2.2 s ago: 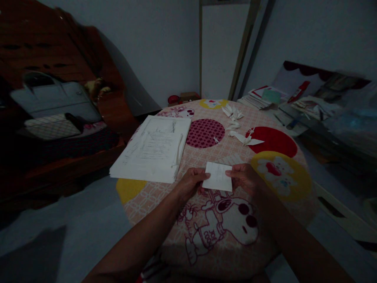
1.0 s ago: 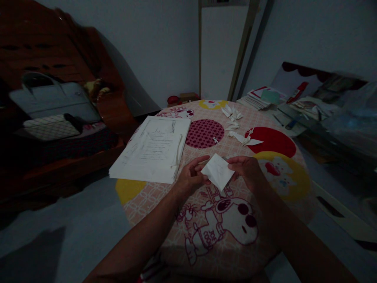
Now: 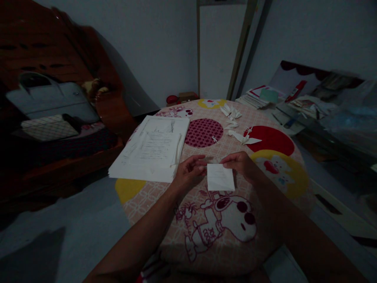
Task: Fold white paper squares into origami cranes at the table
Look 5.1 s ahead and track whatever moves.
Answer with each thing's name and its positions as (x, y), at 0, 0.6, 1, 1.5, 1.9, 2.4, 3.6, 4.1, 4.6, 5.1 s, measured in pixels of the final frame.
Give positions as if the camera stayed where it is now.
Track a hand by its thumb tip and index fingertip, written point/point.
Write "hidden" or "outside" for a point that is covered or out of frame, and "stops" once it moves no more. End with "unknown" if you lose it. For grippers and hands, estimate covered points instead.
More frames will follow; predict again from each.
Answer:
folded white paper square: (220, 177) (216, 184) (216, 180) (217, 178) (218, 179) (218, 179) (216, 178) (217, 177) (220, 176) (213, 174)
left hand: (206, 167)/(205, 158) (207, 182)/(214, 179) (203, 185)/(213, 184) (213, 186)/(211, 188) (210, 184)/(209, 184) (209, 184)/(213, 174) (206, 183)/(210, 177) (209, 185)/(212, 169) (216, 174)/(211, 159) (211, 170)/(206, 157)
right hand: (223, 166)/(220, 165) (222, 177)/(214, 175) (218, 195)/(217, 197) (218, 187)/(219, 191) (224, 181)/(224, 181) (224, 174)/(222, 171) (221, 187)/(217, 188) (226, 187)/(220, 191) (226, 184)/(226, 190) (219, 191)/(214, 181)

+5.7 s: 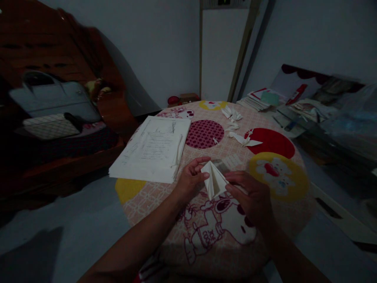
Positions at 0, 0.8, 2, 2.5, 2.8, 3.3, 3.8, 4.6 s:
folded white paper square: (214, 179) (213, 178) (214, 178) (215, 178) (218, 178) (218, 188) (221, 183) (220, 181)
left hand: (211, 176)/(210, 159) (210, 174)/(207, 160) (214, 181)/(211, 180) (214, 181)/(212, 182) (216, 182)/(214, 181) (217, 178)/(217, 168) (218, 182)/(218, 170) (213, 177)/(216, 168)
right hand: (229, 186)/(225, 183) (230, 184)/(228, 182) (223, 191)/(214, 182) (225, 192)/(213, 182) (225, 188)/(217, 182) (222, 180)/(221, 170) (224, 174)/(223, 171) (224, 172)/(224, 169)

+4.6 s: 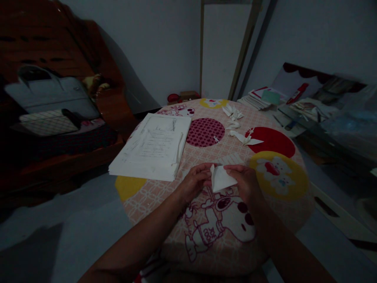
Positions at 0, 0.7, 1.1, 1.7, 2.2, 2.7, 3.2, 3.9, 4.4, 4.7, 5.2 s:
folded white paper square: (221, 179) (219, 175) (216, 173) (220, 178) (222, 177) (224, 174) (223, 182) (223, 177) (222, 177) (221, 177) (226, 196)
left hand: (214, 175)/(217, 166) (211, 173)/(216, 167) (206, 170)/(213, 166) (213, 174)/(216, 166) (220, 182)/(220, 171) (218, 185)/(225, 182) (216, 188)/(226, 182) (217, 191)/(220, 190) (218, 189)/(221, 188) (219, 187)/(221, 187) (224, 188)/(219, 191)
right hand: (226, 171)/(225, 168) (230, 161)/(224, 164) (226, 167)/(224, 161) (226, 164)/(223, 167) (226, 174)/(233, 168) (229, 183)/(229, 184) (231, 193)/(222, 191) (234, 196)/(227, 192) (232, 194)/(226, 190) (231, 192)/(224, 189) (232, 183)/(230, 189)

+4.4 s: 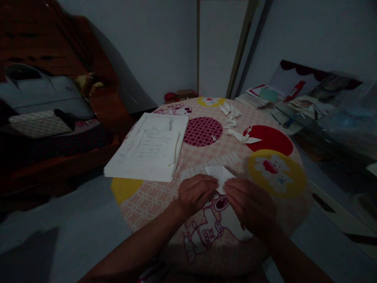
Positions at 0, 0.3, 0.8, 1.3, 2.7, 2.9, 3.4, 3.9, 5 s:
folded white paper square: (220, 177) (219, 177) (224, 196) (225, 194) (217, 177) (218, 177) (217, 175) (215, 177) (218, 178)
left hand: (216, 189)/(219, 189) (217, 188)/(220, 188) (222, 188)/(217, 191) (219, 183)/(212, 187) (212, 186)/(221, 183) (210, 189)/(222, 187) (213, 193)/(227, 191) (207, 192)/(216, 185) (210, 189)/(213, 187)
right hand: (231, 194)/(224, 191) (229, 193)/(222, 190) (231, 183)/(228, 189) (225, 178)/(225, 180) (222, 168)/(223, 172) (224, 167)/(223, 169) (225, 177)/(224, 178) (223, 184)/(218, 184) (221, 192)/(220, 195)

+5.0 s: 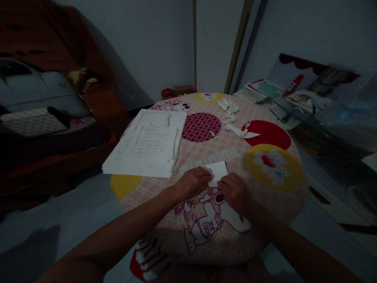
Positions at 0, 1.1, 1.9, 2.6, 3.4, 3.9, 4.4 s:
left hand: (210, 184)/(213, 182) (211, 179)/(211, 177) (210, 175)/(209, 177) (210, 174)/(208, 177) (209, 174)/(209, 174) (214, 188)/(221, 183) (213, 191)/(222, 181)
right hand: (220, 186)/(219, 190) (228, 181)/(228, 185) (228, 181)/(228, 186) (229, 182)/(228, 186) (230, 182)/(229, 186) (228, 181)/(232, 185) (228, 179)/(226, 179)

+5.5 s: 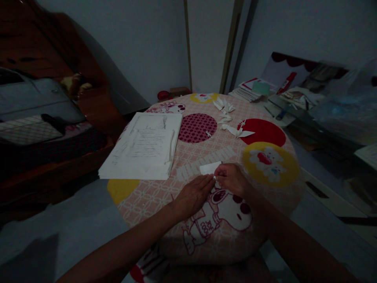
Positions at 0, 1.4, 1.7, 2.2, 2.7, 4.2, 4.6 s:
folded white paper square: (211, 169) (213, 171) (212, 171) (213, 170) (216, 178) (223, 176) (223, 176)
left hand: (207, 193)/(216, 182) (200, 179)/(209, 173) (205, 173)/(208, 166) (209, 174)/(208, 160) (210, 170)/(225, 161) (221, 191)/(222, 189) (218, 188)/(217, 189)
right hand: (219, 178)/(216, 179) (218, 179)/(215, 180) (219, 179)/(216, 180) (217, 179)/(217, 179) (221, 172)/(223, 175) (229, 186)/(225, 190) (228, 185)/(226, 188)

